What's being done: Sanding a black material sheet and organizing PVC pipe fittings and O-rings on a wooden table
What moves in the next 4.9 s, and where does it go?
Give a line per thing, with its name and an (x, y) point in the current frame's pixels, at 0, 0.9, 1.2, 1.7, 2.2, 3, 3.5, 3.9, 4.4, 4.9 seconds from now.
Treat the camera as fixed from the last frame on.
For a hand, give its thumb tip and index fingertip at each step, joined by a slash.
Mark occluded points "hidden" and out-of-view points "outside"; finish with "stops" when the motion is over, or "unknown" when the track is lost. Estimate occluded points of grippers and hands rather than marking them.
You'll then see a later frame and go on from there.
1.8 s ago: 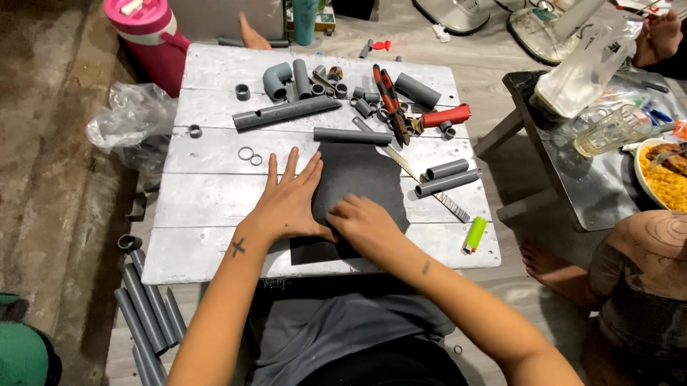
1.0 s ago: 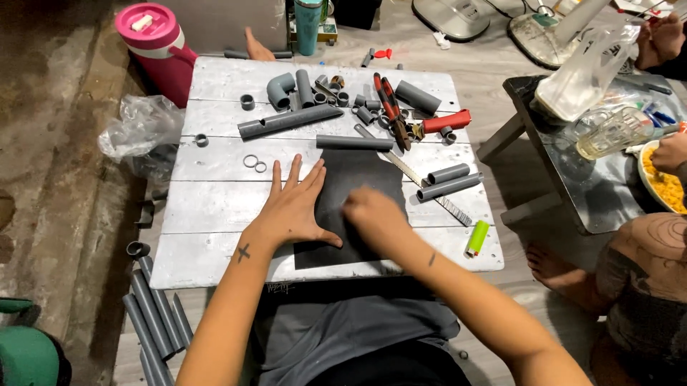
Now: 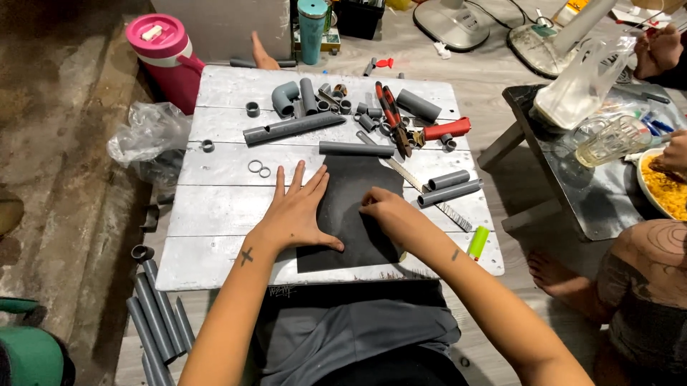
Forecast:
right hand: (374, 216)/(363, 216) (356, 225)/(351, 221) (370, 232)/(366, 232) (341, 218)/(337, 221) (357, 179)/(353, 186) (341, 218)/(336, 220) (334, 239)/(340, 228) (355, 188)/(353, 188) (346, 192)/(343, 196) (362, 194)/(361, 201)

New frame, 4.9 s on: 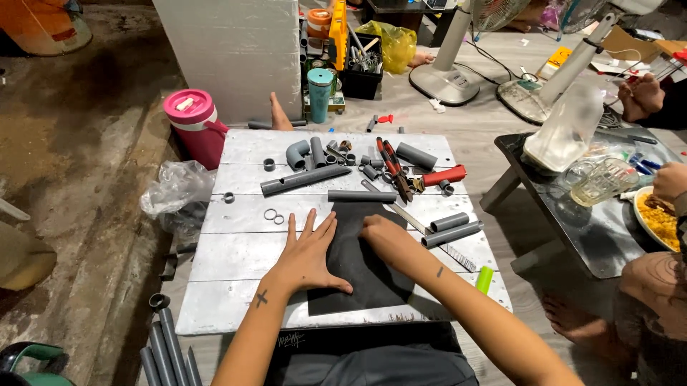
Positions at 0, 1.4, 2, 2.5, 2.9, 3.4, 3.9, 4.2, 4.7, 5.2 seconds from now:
small thin grey PVC ring: hidden hidden (360, 260) hidden hidden hidden hidden hidden hidden (404, 287)
right hand: (368, 236)/(367, 243) (352, 270)/(349, 275) (391, 259)/(378, 248) (367, 283)/(356, 265) (362, 272)/(351, 246) (361, 262)/(351, 234) (361, 258)/(352, 232) (379, 300)/(364, 273) (400, 290)/(392, 274) (406, 290)/(408, 290)

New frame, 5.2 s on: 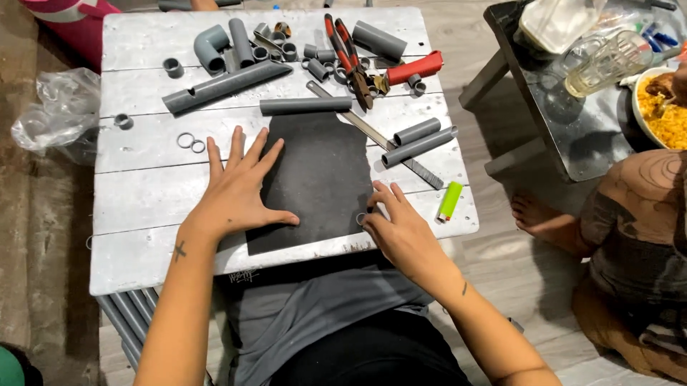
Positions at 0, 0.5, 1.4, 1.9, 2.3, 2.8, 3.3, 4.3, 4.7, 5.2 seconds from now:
small thin grey PVC ring: (362, 219) (366, 262) (367, 360) (337, 322) (343, 303) (343, 311) (335, 303) (342, 292) (333, 217) (352, 213)
left hand: (300, 227)/(281, 143) (349, 267)/(342, 244) (344, 361)/(360, 348) (342, 331)/(331, 310) (301, 311)/(300, 304) (342, 323)/(329, 308) (319, 308)/(325, 309) (320, 301)/(324, 293) (267, 244)/(276, 235) (302, 225)/(289, 200)
right hand: (365, 221)/(367, 221) (382, 249)/(373, 263) (387, 328)/(372, 341) (349, 306)/(344, 313) (354, 285)/(351, 298) (358, 288)/(353, 301) (348, 301)/(347, 286) (343, 279)/(353, 284) (331, 217)/(329, 216) (354, 208)/(348, 209)

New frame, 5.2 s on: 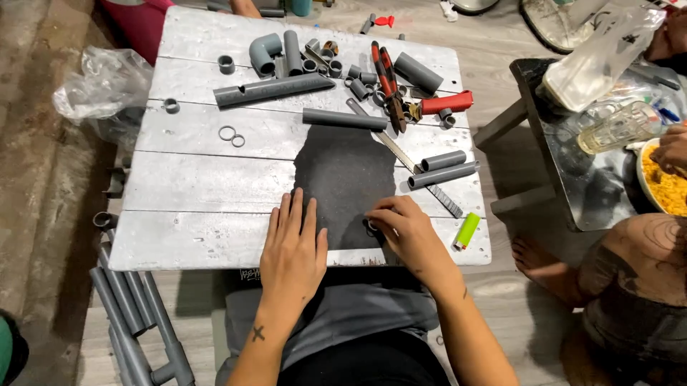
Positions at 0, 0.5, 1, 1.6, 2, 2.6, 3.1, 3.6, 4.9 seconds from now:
small thin grey PVC ring: (371, 225) (355, 218) hidden hidden hidden (353, 216) (344, 216) hidden hidden
right hand: (373, 220)/(367, 220) (370, 217)/(362, 211) (361, 227)/(353, 222) (357, 223)/(349, 219) (358, 224)/(351, 218) (354, 226)/(350, 221) (366, 213)/(358, 205) (380, 227)/(370, 225) (372, 190)/(362, 184)

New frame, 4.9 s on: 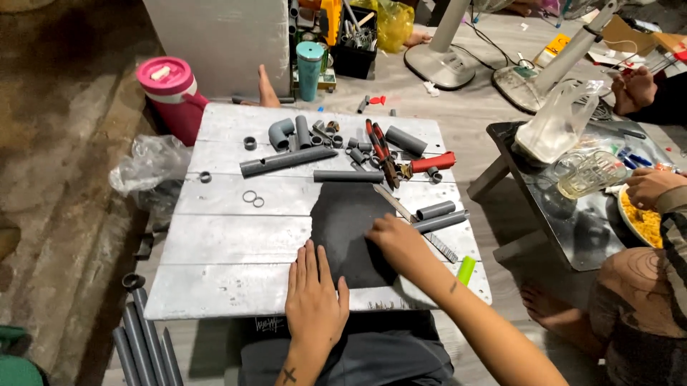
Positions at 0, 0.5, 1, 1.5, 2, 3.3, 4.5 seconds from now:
left hand: (342, 279)/(321, 247) (343, 278)/(321, 247) (341, 279)/(321, 247) (342, 280)/(322, 247) (343, 280)/(323, 247) (372, 286)/(373, 277) (337, 262)/(337, 241)
right hand: (377, 241)/(369, 237) (371, 224)/(369, 224) (358, 209)/(351, 206) (352, 209)/(340, 203) (349, 202)/(356, 204) (387, 278)/(385, 277) (374, 254)/(375, 250)

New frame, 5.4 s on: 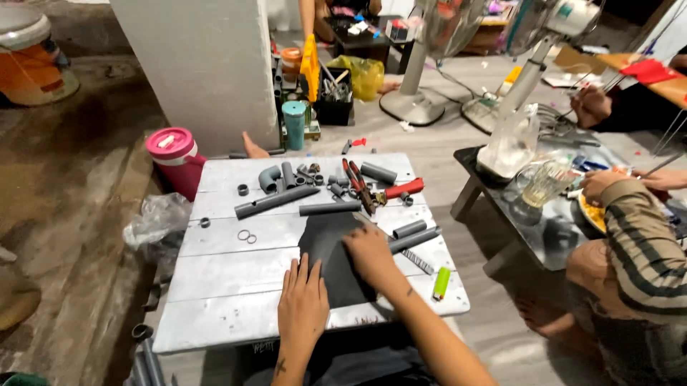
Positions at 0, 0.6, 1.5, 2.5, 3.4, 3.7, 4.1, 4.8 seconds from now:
left hand: (323, 282)/(318, 261) (318, 284)/(317, 264) (316, 291)/(319, 268) stops
right hand: (356, 248)/(344, 243) (334, 294)/(331, 292) (340, 288)/(334, 287) (341, 284)/(336, 269) (333, 289)/(328, 290) (343, 297)/(346, 301) (353, 281)/(349, 284) (345, 275)/(341, 279)

